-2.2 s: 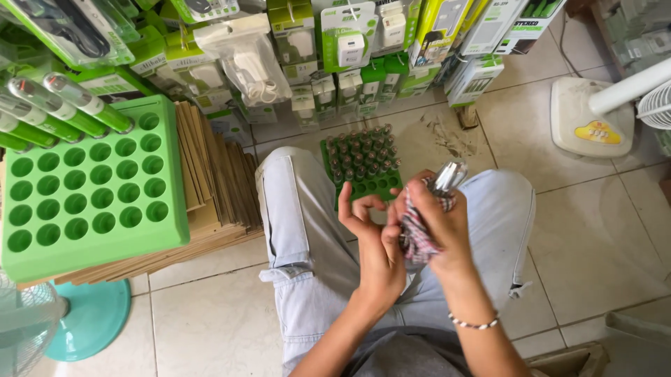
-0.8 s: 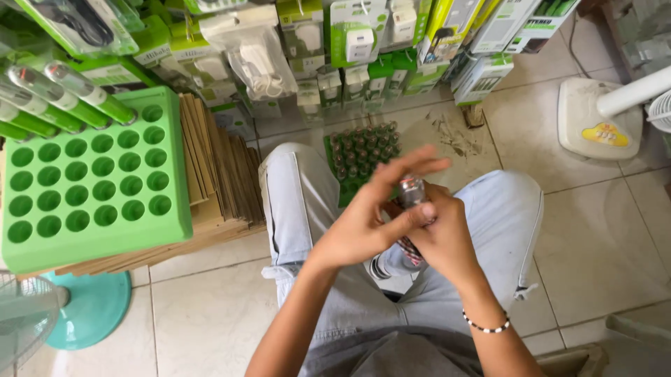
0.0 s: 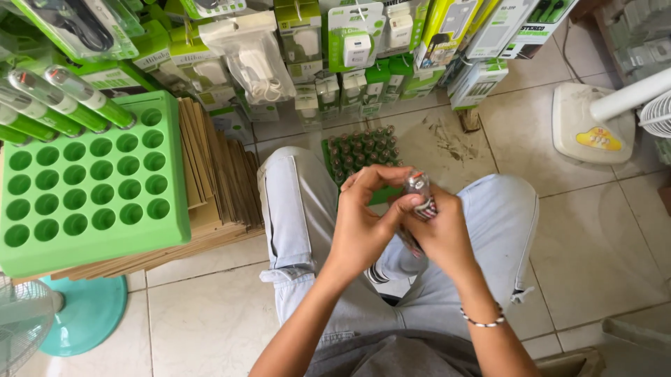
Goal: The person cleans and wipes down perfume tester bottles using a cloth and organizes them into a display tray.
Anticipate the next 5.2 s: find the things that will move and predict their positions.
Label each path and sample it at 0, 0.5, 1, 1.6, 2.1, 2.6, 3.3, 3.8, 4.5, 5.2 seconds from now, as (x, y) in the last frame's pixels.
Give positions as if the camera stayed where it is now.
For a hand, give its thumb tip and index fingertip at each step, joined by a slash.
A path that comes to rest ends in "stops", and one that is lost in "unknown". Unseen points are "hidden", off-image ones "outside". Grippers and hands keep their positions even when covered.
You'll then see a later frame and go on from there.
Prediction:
red checkered cloth: (424, 213) (411, 244) (415, 216) (418, 212) (467, 201) (430, 211) (438, 205) (471, 211) (471, 219) (473, 221)
clear tube with green label and silver cap: (419, 196) (405, 200) (403, 194) (402, 192) (391, 152) (447, 172) (382, 198) (424, 205) (425, 205) (429, 209)
left hand: (424, 202)/(416, 176) (423, 217)/(416, 187) (425, 208)/(413, 184) (410, 206)/(400, 176) (352, 170)/(334, 166) (415, 230)/(403, 203) (373, 229)/(388, 226) (404, 231)/(419, 224) (391, 220)/(409, 199) (414, 236)/(413, 210)
right hand: (398, 207)/(406, 201) (385, 230)/(386, 209) (389, 214)/(398, 201) (393, 217)/(402, 186) (473, 193)/(464, 177) (453, 180)/(447, 149) (439, 183)/(430, 179) (474, 191)/(484, 186) (469, 187)/(479, 186) (474, 192)/(484, 194)

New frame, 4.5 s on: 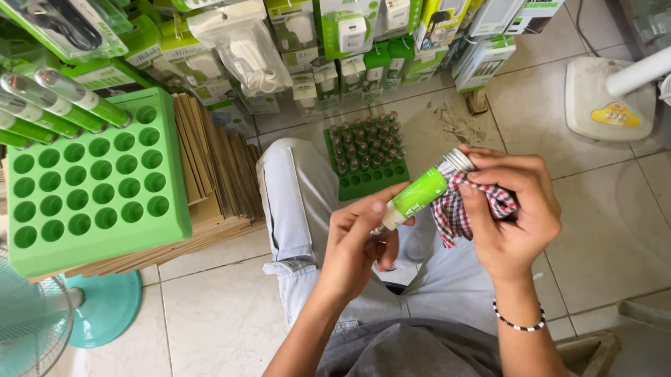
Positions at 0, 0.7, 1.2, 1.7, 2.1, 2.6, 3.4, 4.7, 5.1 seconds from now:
red checkered cloth: (467, 207) (470, 209) (471, 202) (473, 213) (482, 216) (478, 210) (488, 215) (487, 221) (467, 200)
clear tube with green label and silver cap: (419, 194) (425, 198) (387, 187) (432, 198) (446, 201) (441, 192) (458, 198) (450, 207) (427, 204)
left hand: (385, 211)/(405, 188) (410, 226)/(410, 199) (389, 211)/(377, 178) (424, 226)/(413, 195) (441, 235)/(420, 197) (414, 241)/(433, 199) (437, 245)/(426, 192) (437, 262)/(411, 187) (405, 243)/(443, 212)
right hand: (464, 173)/(475, 173) (471, 179)/(481, 180) (468, 174)/(476, 170) (467, 185)/(483, 188) (486, 182)/(499, 182) (479, 178)/(485, 181) (499, 185)/(516, 187) (498, 194)/(517, 194) (463, 165)/(478, 168)

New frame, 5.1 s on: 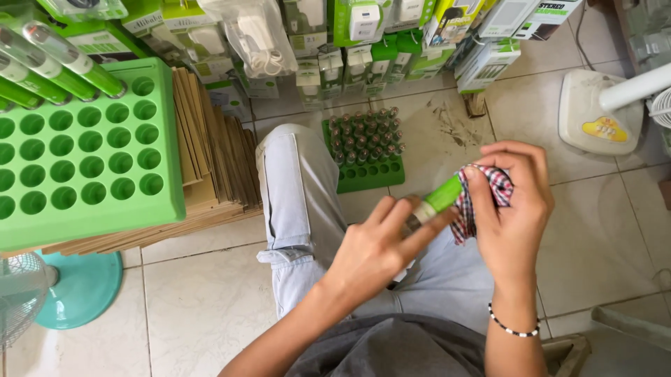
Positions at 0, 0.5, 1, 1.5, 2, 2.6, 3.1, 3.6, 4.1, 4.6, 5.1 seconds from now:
red checkered cloth: (478, 199) (479, 207) (474, 213) (474, 227) (519, 183) (453, 197) (401, 162) (347, 215) (210, 170) (86, 48) (101, 33)
clear tube with green label and silver cap: (438, 200) (429, 197) (432, 202) (426, 227) (409, 213) (421, 221) (378, 172) (324, 165) (162, 143) (38, 23) hidden
left hand: (412, 238)/(455, 208) (405, 221)/(417, 192) (395, 230)/(431, 206) (413, 248)/(422, 221) (401, 243)/(401, 205) (410, 241)/(408, 221) (365, 205)/(354, 163) (278, 204)/(309, 170) (199, 196)/(147, 137) (35, 21)/outside (66, 6)/outside
right hand: (477, 163)/(492, 167) (476, 180)/(498, 179) (471, 182)/(481, 175) (466, 193)/(476, 190) (565, 153)/(553, 151) (472, 171)/(445, 185) (433, 160)/(431, 110) (328, 261)/(307, 229) (199, 185)/(180, 160) (58, 26)/outside (80, 15)/outside

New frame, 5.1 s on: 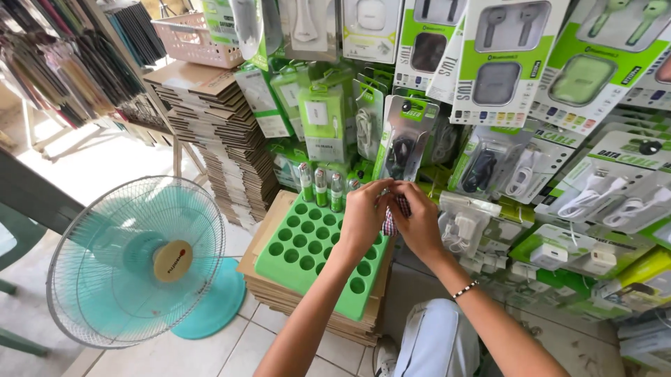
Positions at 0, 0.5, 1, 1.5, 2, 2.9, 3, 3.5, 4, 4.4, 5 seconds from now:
red checkered cloth: (394, 213) (396, 217) (403, 221) (501, 299) outside outside outside outside outside outside outside
clear tube with green label and silver cap: hidden hidden hidden hidden hidden (585, 375) (608, 365) outside outside outside outside
left hand: (386, 194)/(390, 177) (386, 197)/(393, 182) (394, 202)/(394, 200) (491, 280)/(496, 271) outside outside/(595, 367) outside/(608, 355) outside outside outside outside
right hand: (390, 201)/(392, 190) (391, 203)/(393, 190) (396, 210)/(399, 198) (504, 288)/(502, 264) outside outside outside outside outside outside outside

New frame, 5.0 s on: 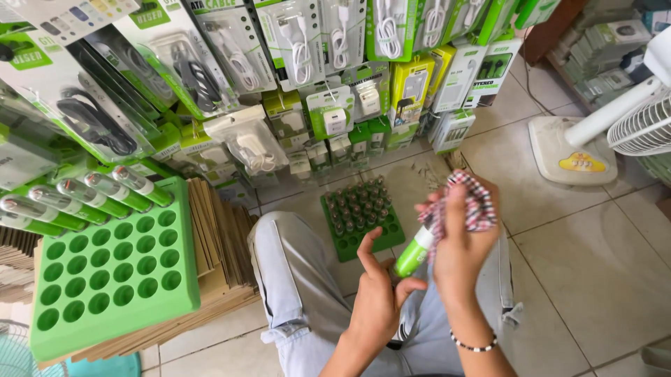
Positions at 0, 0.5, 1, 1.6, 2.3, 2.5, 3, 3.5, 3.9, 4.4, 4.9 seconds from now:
red checkered cloth: (467, 206) (428, 250) (433, 264) (419, 264) (405, 265) (408, 281) (402, 259) (400, 244) (385, 247) (384, 239) (428, 261)
clear tube with green label and silver cap: (418, 248) (417, 249) (418, 274) (407, 269) (401, 249) (395, 266) (390, 244) (385, 234) (370, 234) (366, 238) (362, 211)
left hand: (425, 278)/(373, 234) (371, 253)/(405, 247) (390, 298)/(426, 290) (415, 299)/(382, 241) (380, 266)/(351, 206) (391, 265)/(408, 230) (396, 254)/(396, 214) (383, 243)/(367, 199) (377, 238)/(354, 223) (381, 244)/(359, 226) (346, 224)/(320, 227)
right hand: (461, 188)/(452, 185) (424, 249)/(414, 245) (440, 258)/(424, 242) (400, 241)/(404, 248) (379, 261)/(389, 257) (380, 289)/(379, 270) (380, 265)/(382, 246) (378, 246)/(386, 228) (377, 245)/(380, 225) (382, 226)/(384, 213) (409, 243)/(430, 228)

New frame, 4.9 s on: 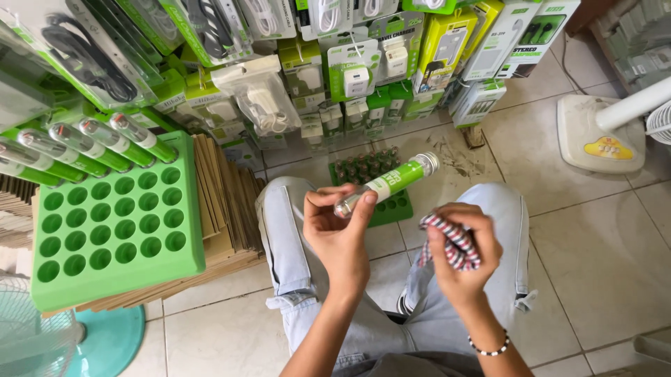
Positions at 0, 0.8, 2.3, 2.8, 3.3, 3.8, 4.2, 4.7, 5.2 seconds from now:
red checkered cloth: (453, 243) (468, 221) (456, 234) (444, 260) (441, 259) (462, 261) (433, 252) (449, 247) (455, 266)
clear tube with green label and silver cap: (388, 184) (409, 205) (397, 221) (392, 246) (399, 246) (401, 237) (391, 248) (399, 221) (398, 282)
left hand: (369, 197)/(341, 198) (396, 224)/(366, 222) (350, 190)/(353, 203) (418, 253)/(398, 231) (329, 216)/(353, 234) (311, 220)/(350, 228) (326, 256)/(372, 267) (308, 199)/(344, 205) (370, 285)/(387, 295)
right hand: (434, 223)/(458, 209) (446, 201)/(473, 190) (438, 218)/(461, 203) (433, 232)/(407, 233) (426, 242)/(432, 217) (442, 241)/(472, 211) (432, 215)/(426, 195) (431, 233)/(461, 211) (434, 229)/(411, 222)

